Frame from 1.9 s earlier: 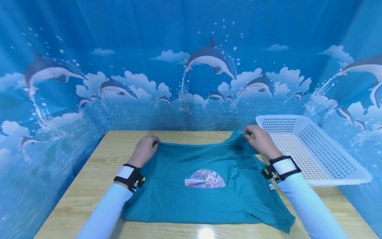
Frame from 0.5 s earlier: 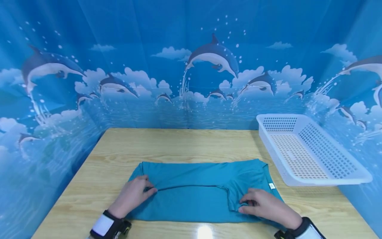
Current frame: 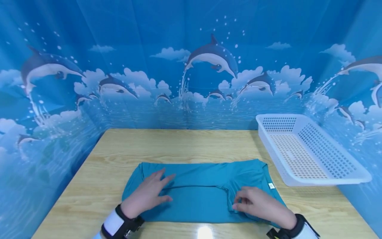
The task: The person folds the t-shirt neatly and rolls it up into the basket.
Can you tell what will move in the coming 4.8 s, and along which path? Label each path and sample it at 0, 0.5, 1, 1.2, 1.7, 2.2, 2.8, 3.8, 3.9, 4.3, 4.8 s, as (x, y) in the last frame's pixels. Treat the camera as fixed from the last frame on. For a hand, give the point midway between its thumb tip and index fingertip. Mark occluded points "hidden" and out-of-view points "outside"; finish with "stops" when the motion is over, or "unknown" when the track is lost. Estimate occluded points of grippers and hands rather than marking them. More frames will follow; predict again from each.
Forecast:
teal t-shirt: (203, 192) (205, 192) (205, 192) (205, 192) (205, 192) (204, 191) (204, 183) (197, 172) (196, 172) (197, 172) (201, 174)
left hand: (173, 185) (199, 187) (169, 180) (161, 181) (161, 178) (162, 182) (164, 180) (167, 178) (168, 178) (174, 181) (184, 189)
right hand: (231, 206) (217, 185) (239, 186) (246, 189) (242, 196) (225, 204) (224, 185) (218, 162) (218, 161) (217, 159) (217, 157)

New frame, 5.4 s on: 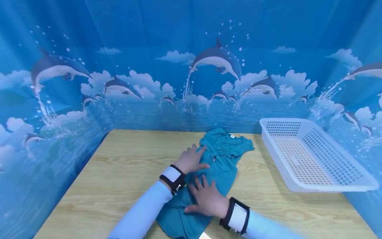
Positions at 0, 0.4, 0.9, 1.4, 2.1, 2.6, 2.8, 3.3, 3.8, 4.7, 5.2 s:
teal t-shirt: (208, 174) (211, 180) (211, 182) (210, 182) (208, 184) (204, 182) (203, 181) (202, 181) (202, 181) (203, 177) (202, 175)
left hand: (207, 157) (226, 161) (226, 162) (217, 156) (212, 153) (208, 154) (200, 167) (177, 214) (175, 222) (176, 204) (179, 196)
right hand: (186, 196) (173, 219) (178, 215) (184, 227) (200, 227) (200, 226) (202, 222) (220, 227) (220, 229) (223, 211) (221, 200)

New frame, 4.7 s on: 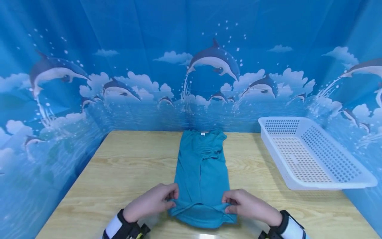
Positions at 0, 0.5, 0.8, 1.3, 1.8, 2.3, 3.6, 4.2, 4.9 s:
left hand: (175, 203) (179, 196) (182, 205) (179, 207) (181, 207) (183, 197) (199, 209) (199, 197) (200, 191)
right hand: (222, 210) (220, 199) (212, 205) (215, 204) (220, 208) (216, 193) (211, 194) (211, 190) (211, 196)

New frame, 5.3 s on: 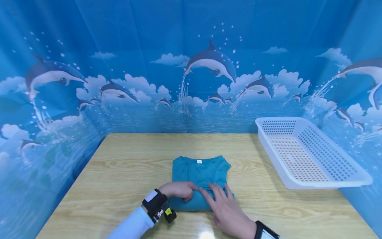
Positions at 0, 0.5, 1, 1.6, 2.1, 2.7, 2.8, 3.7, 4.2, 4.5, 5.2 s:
teal t-shirt: (201, 183) (201, 183) (202, 185) (203, 188) (203, 188) (201, 191) (201, 194) (202, 197) (204, 201) (205, 202) (207, 193)
left hand: (193, 196) (191, 200) (192, 199) (195, 200) (194, 198) (192, 195) (191, 195) (196, 199) (202, 207) (200, 199) (199, 190)
right hand: (207, 201) (205, 200) (207, 196) (211, 201) (210, 199) (205, 209) (204, 209) (207, 198) (212, 203) (212, 199) (214, 189)

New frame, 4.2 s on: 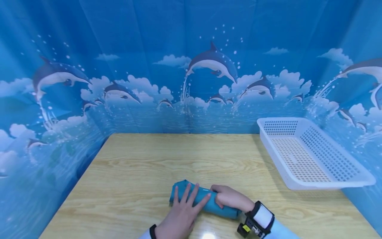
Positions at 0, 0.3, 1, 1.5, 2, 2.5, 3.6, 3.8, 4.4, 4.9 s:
teal t-shirt: (206, 200) (207, 201) (208, 193) (206, 190) (206, 190) (206, 191) (209, 185) (221, 172) (305, 153) (324, 166)
left hand: (203, 206) (201, 198) (201, 190) (198, 180) (196, 180) (175, 177) (184, 180) (194, 170) (270, 148) (291, 160)
right hand: (214, 202) (213, 199) (215, 189) (213, 185) (214, 185) (231, 182) (234, 184) (249, 169) (336, 149) (356, 164)

